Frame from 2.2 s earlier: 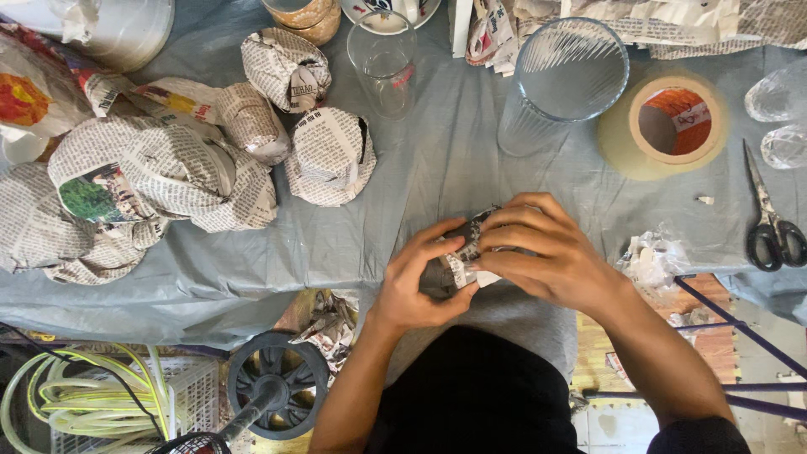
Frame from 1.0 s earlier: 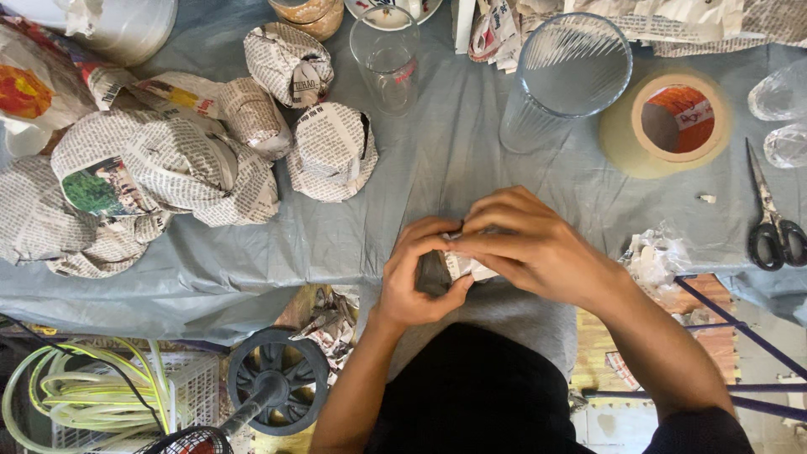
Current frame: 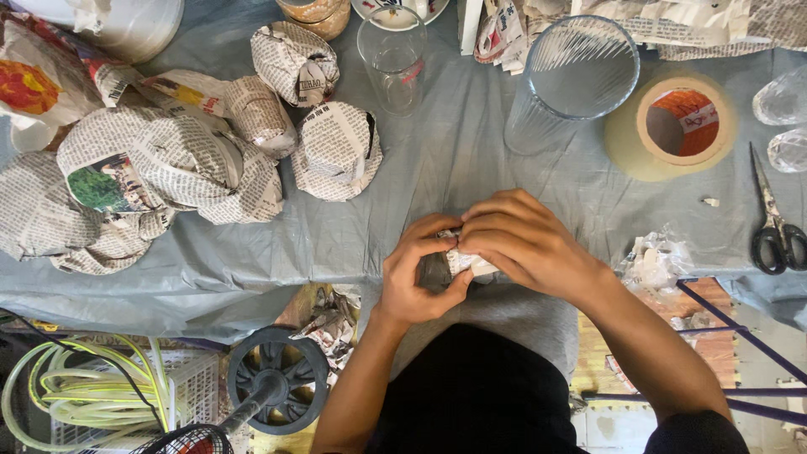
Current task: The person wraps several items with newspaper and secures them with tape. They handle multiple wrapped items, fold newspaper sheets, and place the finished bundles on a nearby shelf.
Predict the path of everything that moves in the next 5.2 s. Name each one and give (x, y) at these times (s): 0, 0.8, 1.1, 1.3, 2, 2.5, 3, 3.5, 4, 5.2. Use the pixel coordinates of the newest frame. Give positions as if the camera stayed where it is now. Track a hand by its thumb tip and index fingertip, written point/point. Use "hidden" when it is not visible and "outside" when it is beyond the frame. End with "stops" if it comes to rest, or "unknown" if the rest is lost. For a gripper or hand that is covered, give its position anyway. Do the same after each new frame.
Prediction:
newspaper wrapping sheet: (464, 261) (466, 260) (466, 259) (466, 258) (463, 256) (464, 256) (465, 255) (466, 255) (465, 252) (493, 258)
left hand: (471, 271)/(452, 241) (472, 271)/(454, 239) (474, 269)/(456, 240) (474, 269)/(456, 242) (475, 270)/(456, 248) (477, 268)/(457, 245) (476, 267)/(465, 248) (475, 270)/(461, 251) (471, 279)/(455, 250) (459, 286)/(478, 268)
right hand: (469, 257)/(465, 242) (471, 252)/(468, 238) (470, 250)/(471, 238) (471, 251)/(472, 237) (475, 252)/(477, 244) (480, 249)/(488, 246) (481, 249)/(486, 248) (481, 247)/(490, 246) (485, 255)/(476, 246) (489, 278)/(477, 236)

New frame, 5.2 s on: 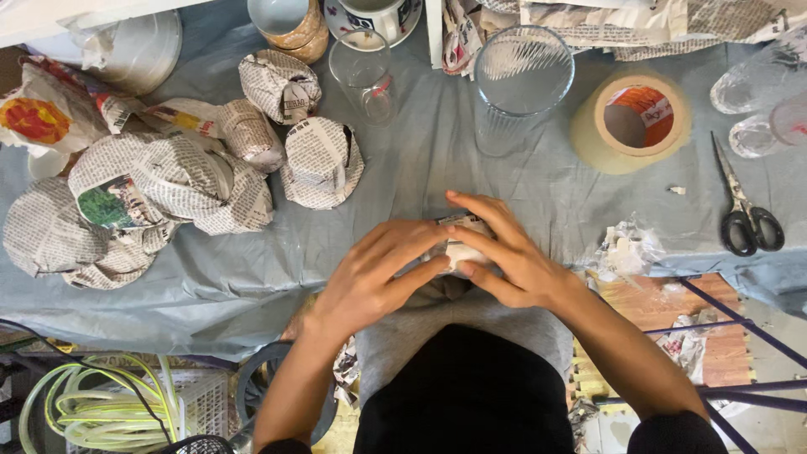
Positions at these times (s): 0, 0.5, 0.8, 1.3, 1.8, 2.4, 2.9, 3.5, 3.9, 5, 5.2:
left hand: (430, 274)/(445, 256) (433, 275)/(437, 260) (436, 276)/(437, 263) (440, 277)/(438, 264) (439, 266)/(434, 258) (442, 272)/(440, 259) (454, 283)/(454, 261) (454, 270)/(447, 258) (452, 263)/(443, 255) (450, 252)/(443, 240) (449, 249)/(443, 239)
right hand: (462, 268)/(445, 228) (450, 278)/(463, 270) (450, 278)/(452, 282) (449, 277)/(449, 284) (455, 276)/(450, 281) (466, 281)/(463, 277) (464, 279)/(462, 279) (464, 280)/(459, 276) stops

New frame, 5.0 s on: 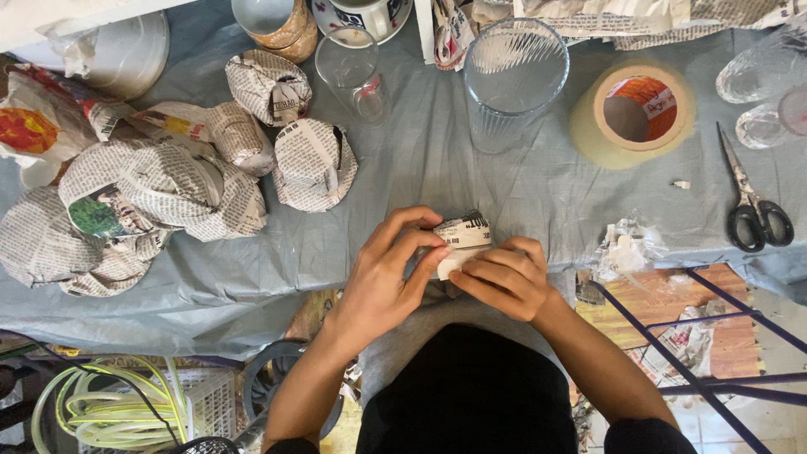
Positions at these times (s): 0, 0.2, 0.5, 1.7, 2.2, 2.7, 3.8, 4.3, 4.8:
newspaper wrapping sheet: (460, 243) (460, 243) (460, 244) (457, 243) (458, 244) (455, 244) (452, 246) (468, 262) (447, 238)
strip of clear tape with paper scraps: (448, 243) (448, 243) (449, 242) (444, 240) (445, 237) (440, 231) (425, 222) (475, 239) hidden
left hand: (443, 253)/(436, 241) (442, 250)/(435, 240) (440, 247)/(435, 237) (435, 237)/(434, 211) (431, 234)/(432, 215) (427, 228)/(424, 219) (407, 220)/(412, 208) (493, 271)/(484, 248) (667, 259)/(662, 254)
right hand: (456, 277)/(452, 273) (458, 278)/(454, 272) (458, 278)/(452, 271) (461, 278)/(451, 271) (460, 276)/(451, 271) (458, 280)/(451, 271) (457, 268)/(454, 269) (493, 360)/(511, 358) (457, 268)/(458, 257)

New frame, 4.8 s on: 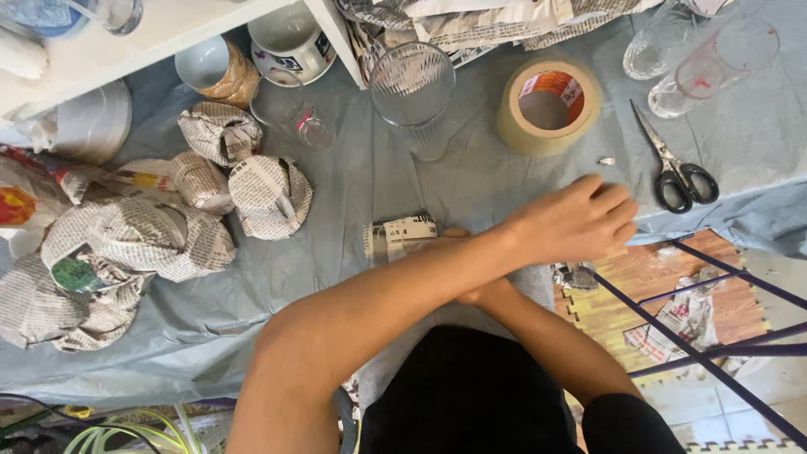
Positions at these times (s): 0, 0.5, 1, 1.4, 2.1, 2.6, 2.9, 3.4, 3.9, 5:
newspaper wrapping sheet: (403, 238) (401, 242) (397, 235) (401, 225) (349, 246) (348, 238) (344, 247) (350, 255) (351, 259) (363, 260)
left hand: (605, 225)/(599, 221) (561, 261)/(556, 253) (411, 273)/(365, 208) (379, 268)/(341, 212) (387, 261)/(329, 248) (371, 259)/(337, 247) (376, 260)/(325, 245) (358, 254)/(328, 245) (373, 262)/(334, 248) (354, 252)/(334, 245)
right hand: (418, 265)/(416, 254) (418, 273)/(405, 265) (428, 251)/(429, 249) (474, 233)/(475, 229) (390, 283)/(387, 273) (353, 281)/(354, 257) (367, 302)/(366, 291) (370, 322)/(363, 301) (374, 301)/(370, 276) (431, 259)/(436, 239)

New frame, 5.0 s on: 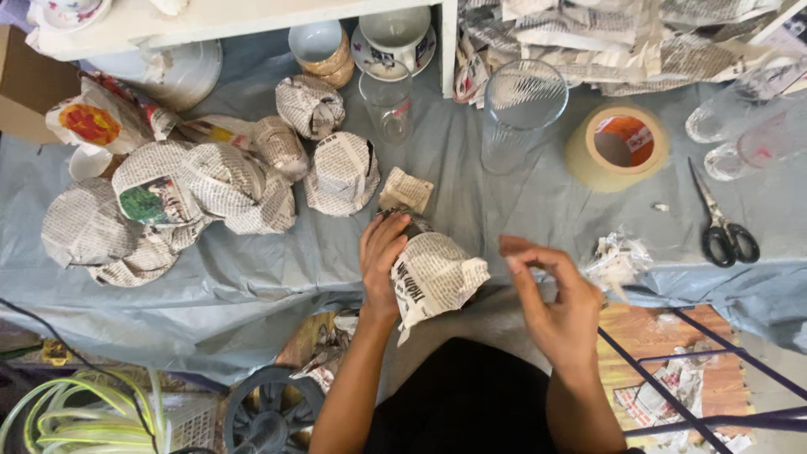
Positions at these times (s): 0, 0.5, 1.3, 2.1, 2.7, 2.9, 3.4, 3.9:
newspaper wrapping sheet: (426, 259) (439, 274) (487, 295) (474, 296) (485, 318) (486, 307) (479, 290) (469, 293)
small clear drinking glass: hidden hidden hidden hidden (471, 339) (472, 329) (470, 319) (573, 226)
left hand: (416, 249)/(404, 238) (435, 267)/(433, 268) (485, 304)/(525, 315) (483, 319)/(462, 266) (419, 301)/(443, 296) (420, 299)/(439, 285) (422, 280)/(449, 277) (417, 278)/(436, 273)
right hand: (502, 269)/(512, 250) (453, 296)/(475, 255) (485, 341)/(515, 254) (479, 326)/(511, 258) (558, 278)/(556, 263) (555, 277)/(575, 249) (484, 333)/(444, 304) (553, 267)/(608, 182)

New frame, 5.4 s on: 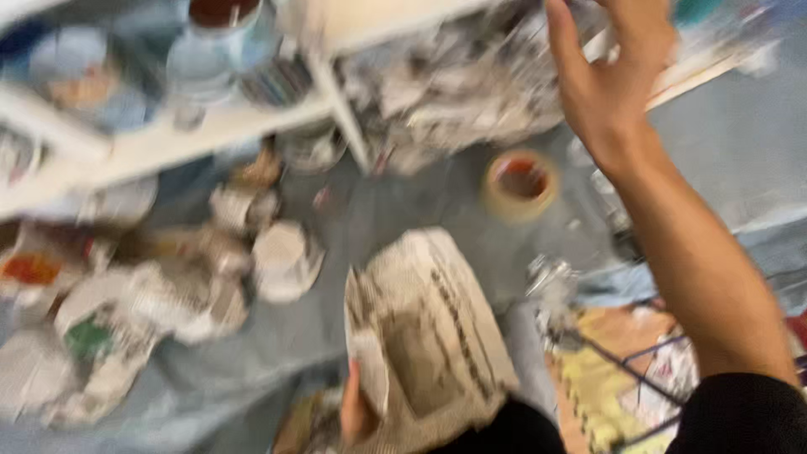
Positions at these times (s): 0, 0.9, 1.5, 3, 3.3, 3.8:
newspaper wrapping sheet: (422, 340) (413, 323) (417, 329) (412, 311) (396, 303) (396, 295)
left hand: (341, 352)/(370, 334) (399, 348)/(391, 322) (385, 345)/(366, 320) (382, 378)/(386, 363) (379, 382)/(373, 340) (372, 400)/(368, 361)
right hand: (544, 81)/(551, 67) (427, 316)/(420, 296) (430, 276)/(422, 274) (448, 250)/(451, 220) (455, 336)/(416, 315) (437, 338)/(427, 332)

